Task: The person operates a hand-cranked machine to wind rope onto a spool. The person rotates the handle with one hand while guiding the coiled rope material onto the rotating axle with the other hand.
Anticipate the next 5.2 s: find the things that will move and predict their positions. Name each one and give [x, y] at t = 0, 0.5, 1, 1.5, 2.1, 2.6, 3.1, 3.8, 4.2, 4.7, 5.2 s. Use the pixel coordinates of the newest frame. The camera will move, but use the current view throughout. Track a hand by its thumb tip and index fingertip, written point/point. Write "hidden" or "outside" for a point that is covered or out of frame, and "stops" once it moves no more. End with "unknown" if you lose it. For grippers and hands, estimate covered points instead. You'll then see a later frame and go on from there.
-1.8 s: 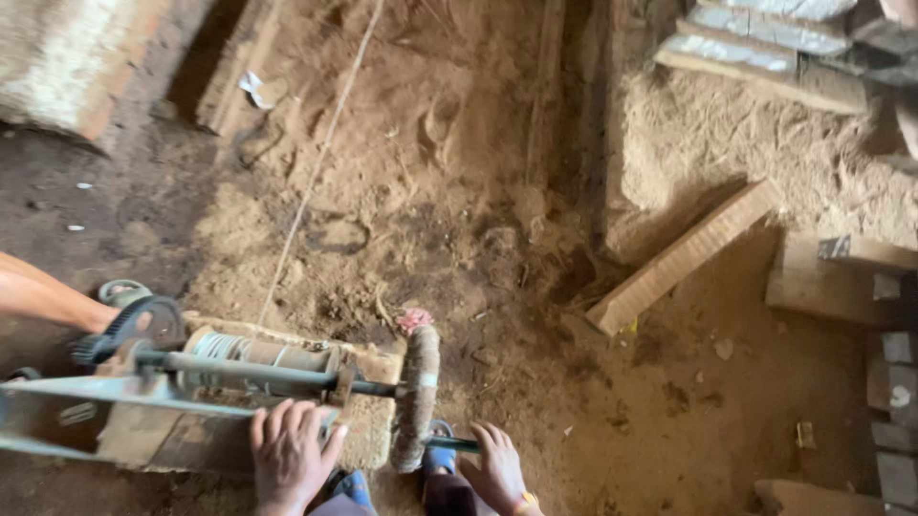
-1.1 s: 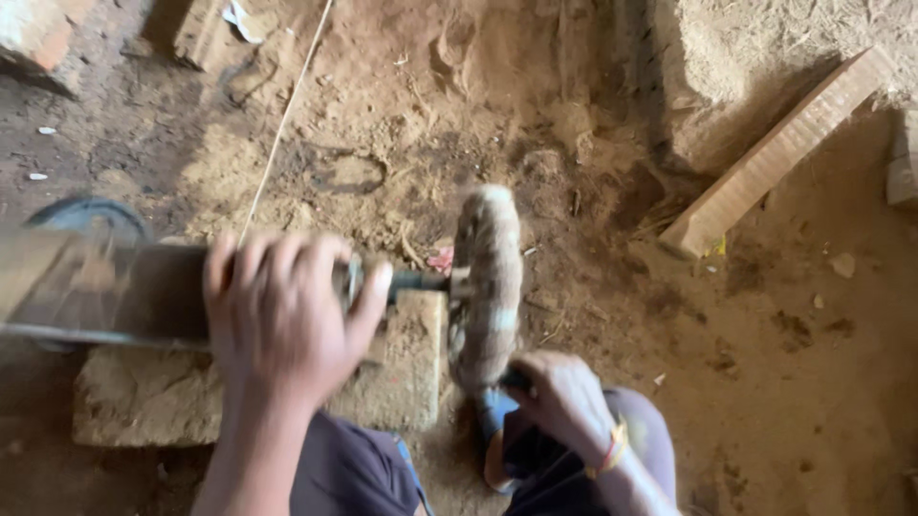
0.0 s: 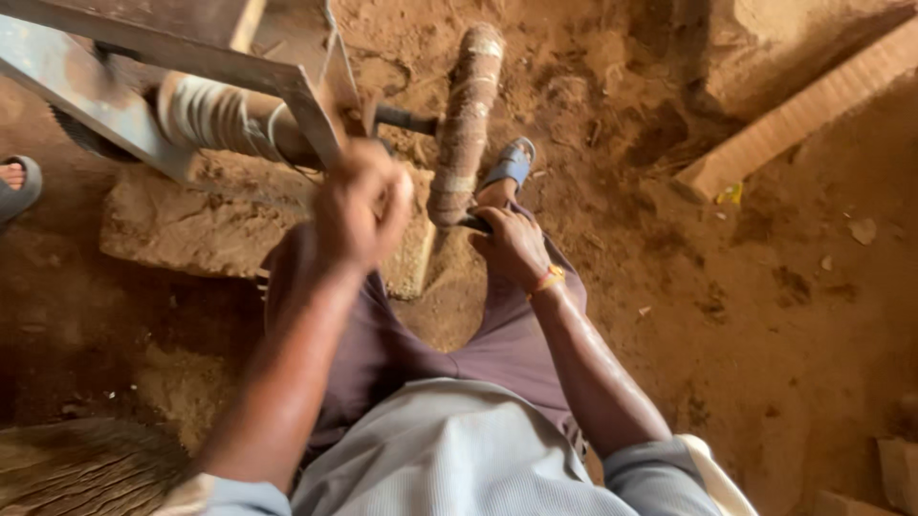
cloth-wrapped crank wheel with handle: [465, 126] [517, 217] [508, 250] [537, 253] [537, 254] [534, 249] [535, 251] [529, 243] [534, 239] [524, 244] [520, 242]
left hand: [394, 164]/[388, 157] [485, 312]/[478, 290] [494, 320]/[484, 301] [481, 374]/[463, 303] [515, 378]/[492, 301] [519, 348]/[507, 322] [530, 348]/[515, 323] [547, 321]/[524, 307] [571, 308]/[553, 252] [566, 268]/[569, 205] [566, 240]/[565, 169]
right hand: [471, 238]/[472, 212] [517, 317]/[530, 293] [538, 273]/[544, 267] [598, 171]/[608, 180] [582, 185]/[579, 180] [582, 186]/[582, 188] [561, 203]/[568, 205] [557, 217]/[560, 219] [552, 218]/[551, 220] [539, 227]/[543, 230] [529, 255]/[534, 247]

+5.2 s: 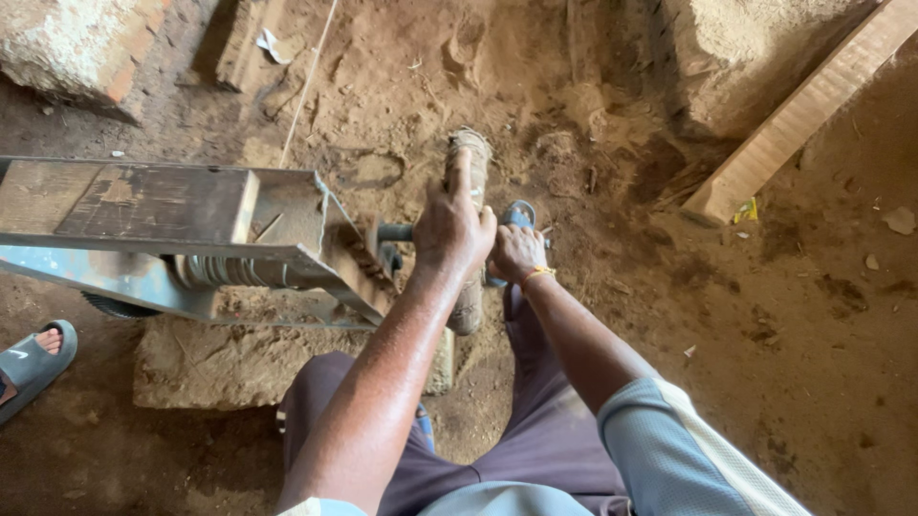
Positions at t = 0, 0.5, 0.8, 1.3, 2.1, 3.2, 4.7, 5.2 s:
left hand: [486, 208]/[455, 143] [484, 196]/[455, 134] [484, 188]/[460, 129] [479, 175]/[465, 135] [476, 242]/[450, 185] [469, 206]/[453, 142] [480, 174]/[464, 142] [490, 158]/[468, 145]
right hand: [494, 248]/[498, 240] [489, 250]/[497, 249] [485, 255]/[495, 255] [484, 264]/[495, 262] [482, 277]/[492, 276] [485, 304]/[493, 297] [418, 286]/[476, 206] [432, 253]/[484, 191]

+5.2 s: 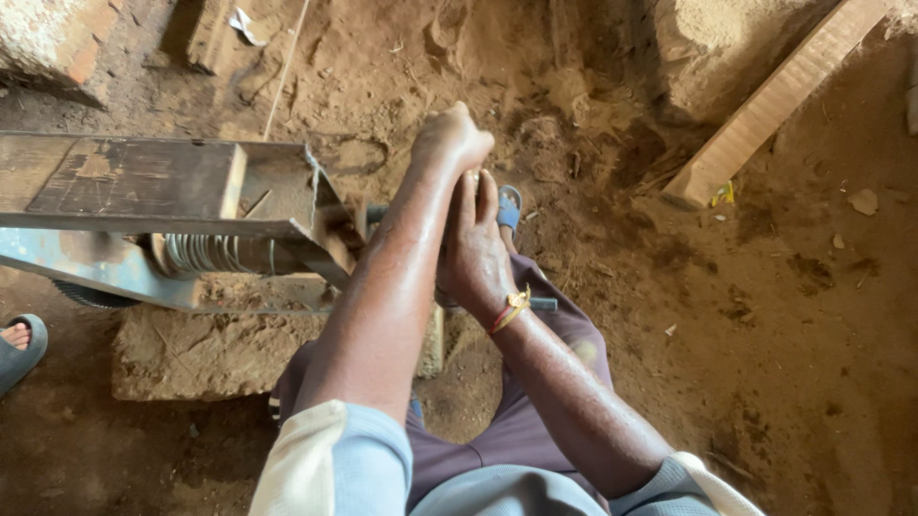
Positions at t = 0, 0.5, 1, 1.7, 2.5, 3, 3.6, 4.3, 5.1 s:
left hand: [482, 137]/[459, 125] [439, 307]/[437, 263] [477, 319]/[445, 264] [476, 322]/[455, 272] [476, 318]/[467, 281] [472, 317]/[464, 291] [472, 323]/[443, 253] [477, 319]/[443, 252] [454, 321]/[462, 249]
right hand: [427, 233]/[478, 168] [436, 224]/[472, 156] [438, 226]/[474, 153] [441, 208]/[473, 130] [440, 180]/[467, 109] [441, 169]/[465, 108] [438, 166]/[464, 104] [440, 145]/[461, 123] [444, 140]/[450, 145]

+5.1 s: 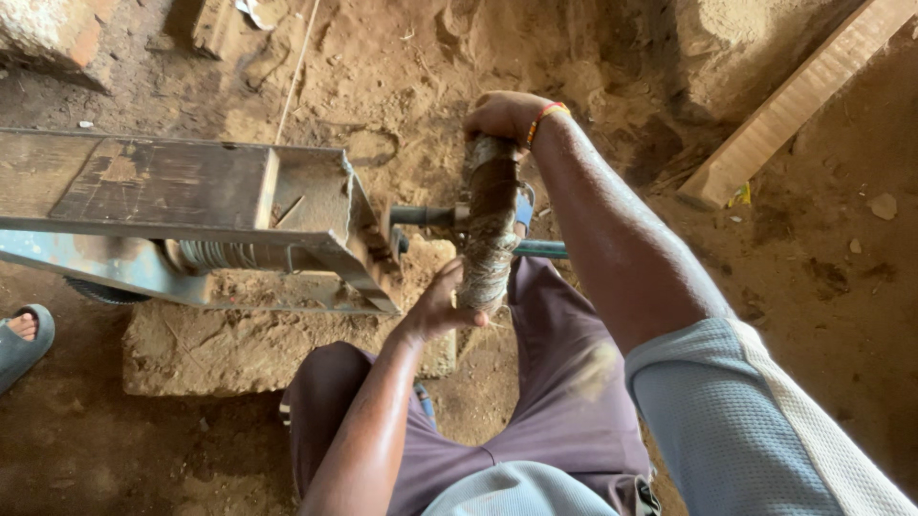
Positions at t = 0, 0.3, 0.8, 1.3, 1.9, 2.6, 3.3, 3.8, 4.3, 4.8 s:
left hand: [485, 324]/[489, 248] [486, 317]/[496, 259] [489, 321]/[493, 266] [491, 306]/[502, 269] [480, 325]/[470, 242] [487, 312]/[480, 254] [500, 296]/[493, 257] [507, 325]/[492, 279] [508, 319]/[492, 280] [508, 313]/[496, 281]
right hand: [470, 134]/[474, 138] [480, 102]/[502, 95] [461, 216]/[481, 139] [472, 189]/[485, 121] [470, 159]/[485, 111] [538, 165]/[561, 168] [550, 138]/[571, 143] [549, 135]/[568, 140] [549, 118]/[570, 123] [551, 109]/[572, 118]

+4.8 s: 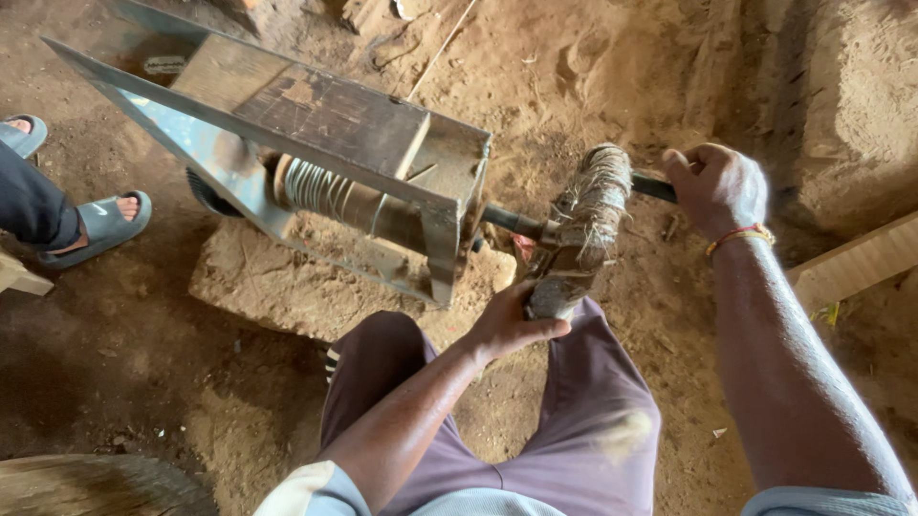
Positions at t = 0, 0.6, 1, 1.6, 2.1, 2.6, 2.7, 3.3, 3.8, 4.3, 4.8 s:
left hand: [566, 332]/[557, 300] [568, 349]/[566, 293] [568, 344]/[564, 291] [566, 351]/[559, 298] [570, 345]/[562, 304] [576, 346]/[567, 286] [576, 350]/[565, 287] [573, 338]/[560, 312] [574, 329]/[565, 304] stops
right hand: [668, 157]/[683, 172] [669, 150]/[683, 164] [670, 148]/[682, 164] [666, 145]/[680, 160] [665, 145]/[677, 161] [659, 145]/[673, 162] [659, 145]/[674, 164] [672, 138]/[677, 168] [641, 193]/[646, 174] stops

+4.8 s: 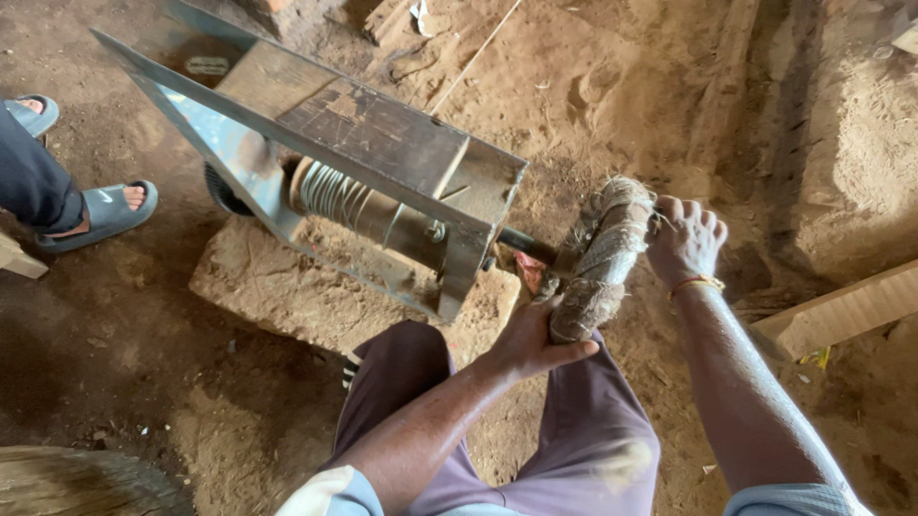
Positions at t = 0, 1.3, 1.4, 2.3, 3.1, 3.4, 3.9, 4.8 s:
cloth-wrapped crank wheel with handle: [601, 259] [585, 260] [584, 260] [587, 255] [570, 259] stops
left hand: [591, 349]/[581, 324] [598, 337]/[567, 264] [601, 332]/[573, 267] [639, 290]/[622, 211] [629, 225]/[632, 179] [633, 218]/[632, 180] [636, 211]/[634, 174] [635, 198]/[626, 172]
right hand: [656, 228]/[660, 204] [622, 226]/[631, 209] [621, 226]/[627, 210] [612, 226]/[621, 216] [602, 254]/[611, 227] [594, 257]/[612, 229] [595, 263]/[610, 234] [583, 264]/[602, 245]

